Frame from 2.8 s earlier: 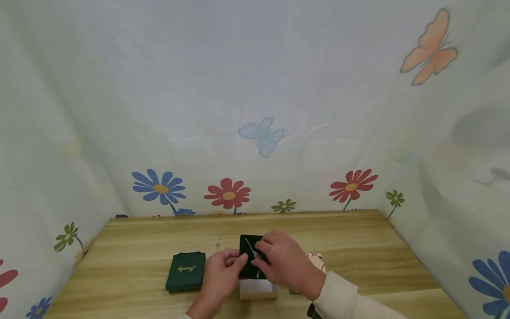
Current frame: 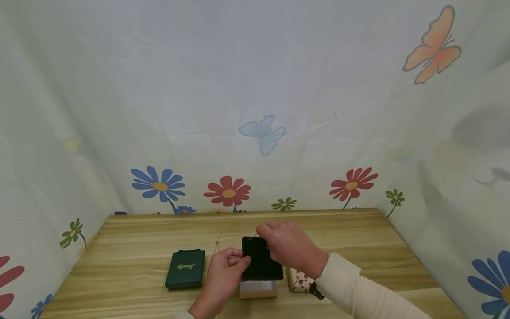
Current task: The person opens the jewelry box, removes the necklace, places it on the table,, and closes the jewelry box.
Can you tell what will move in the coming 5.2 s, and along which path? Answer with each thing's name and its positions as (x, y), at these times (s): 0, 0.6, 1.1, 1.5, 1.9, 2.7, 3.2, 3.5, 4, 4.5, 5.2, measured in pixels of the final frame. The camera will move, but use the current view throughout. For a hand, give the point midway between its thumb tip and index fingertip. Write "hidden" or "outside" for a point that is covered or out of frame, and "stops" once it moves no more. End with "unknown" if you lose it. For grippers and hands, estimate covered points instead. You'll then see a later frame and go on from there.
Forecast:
silver pendant necklace: (256, 237) (256, 235) (257, 234) (258, 233) (259, 232) (262, 231) (262, 231) (262, 230) (262, 228) (266, 227) (276, 221)
black velvet box insert: (262, 259) (262, 261) (262, 263) (261, 264) (260, 265) (260, 268) (259, 269) (258, 270) (259, 272) (262, 274) (266, 280)
left hand: (244, 253) (245, 255) (244, 257) (244, 257) (243, 258) (242, 259) (242, 260) (241, 262) (242, 262) (245, 263) (250, 270)
right hand: (260, 235) (261, 233) (260, 231) (259, 229) (257, 227) (255, 223) (254, 220) (254, 218) (255, 215) (256, 212) (264, 199)

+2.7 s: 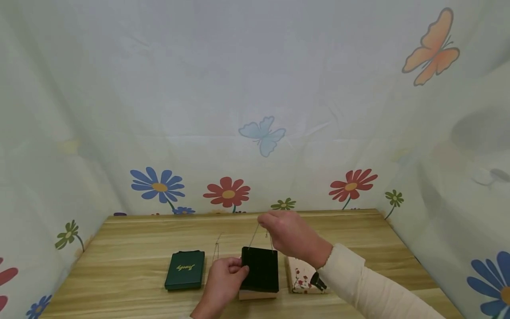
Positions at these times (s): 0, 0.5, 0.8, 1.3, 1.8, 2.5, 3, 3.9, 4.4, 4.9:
silver pendant necklace: (261, 232) (261, 232) (261, 231) (262, 229) (265, 228) (276, 222) (278, 222) (275, 209) (284, 223) (282, 221)
black velvet box insert: (260, 269) (258, 270) (258, 271) (259, 273) (261, 275) (265, 281) (265, 283) (260, 285) (256, 279) (253, 275)
left hand: (242, 260) (242, 261) (241, 263) (242, 263) (244, 264) (249, 271) (249, 273) (245, 275) (240, 270) (237, 267)
right hand: (254, 224) (254, 221) (254, 219) (254, 216) (256, 213) (264, 200) (268, 196) (272, 194) (277, 195) (278, 197)

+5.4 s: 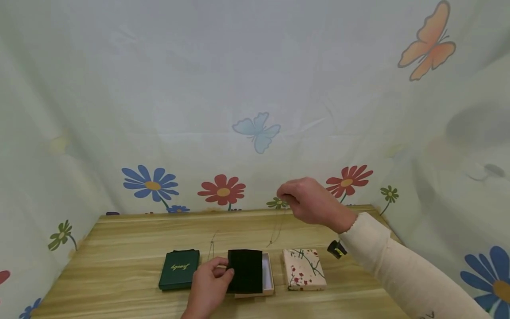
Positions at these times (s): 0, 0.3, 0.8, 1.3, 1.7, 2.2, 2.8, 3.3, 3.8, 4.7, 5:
silver pendant necklace: (280, 219) (278, 218) (276, 198) (272, 230) (274, 236) (276, 246) (277, 252) (270, 231) stops
black velvet box insert: (245, 271) (246, 272) (245, 270) (249, 273) (250, 273) (248, 273) (246, 272) (252, 270) (257, 268) (261, 266) (263, 266)
left hand: (229, 264) (229, 264) (229, 263) (231, 265) (234, 266) (232, 266) (230, 264) (234, 261) (239, 259) stops
right hand: (274, 200) (275, 197) (274, 184) (271, 222) (271, 256) (278, 280) (277, 292) (269, 266) (261, 257) stops

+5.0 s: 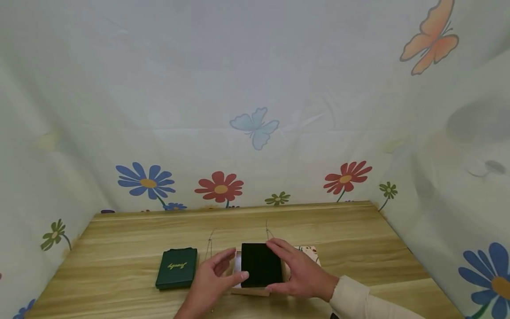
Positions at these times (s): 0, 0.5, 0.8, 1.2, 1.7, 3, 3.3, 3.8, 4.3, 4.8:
black velvet box insert: (261, 265) (264, 266) (264, 267) (262, 267) (258, 266) (254, 267) stops
left hand: (237, 255) (240, 260) (243, 262) (242, 263) stops
right hand: (259, 260) (260, 262) (259, 264) (258, 264) (253, 264) (248, 270) (248, 271) (245, 273) (246, 268) (248, 265)

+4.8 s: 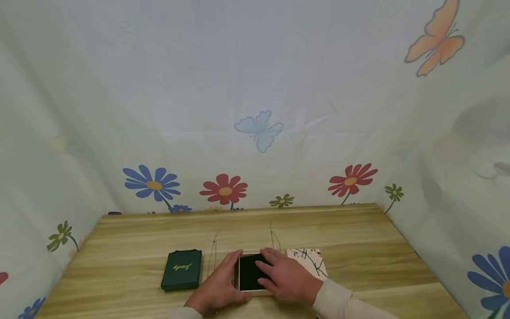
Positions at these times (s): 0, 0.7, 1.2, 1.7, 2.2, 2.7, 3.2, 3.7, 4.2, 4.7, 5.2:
pink floral box lid: (309, 262) (309, 262) (309, 262) (309, 262) (309, 262) (309, 262) (308, 268) (311, 266) (302, 267) (296, 266) (285, 267)
right hand: (252, 267) (254, 268) (256, 267) (258, 264) (275, 260) (296, 259) (306, 265) (307, 261) (300, 262) (296, 261) (287, 261)

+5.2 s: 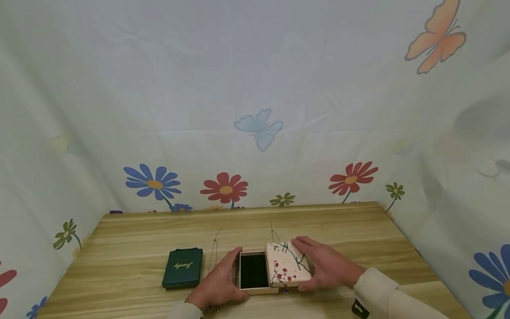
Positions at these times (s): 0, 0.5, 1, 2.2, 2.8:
pink floral box lid: (288, 264) (272, 267) (259, 269) stops
right hand: (288, 259) (274, 261) (262, 263) (258, 267) (258, 268)

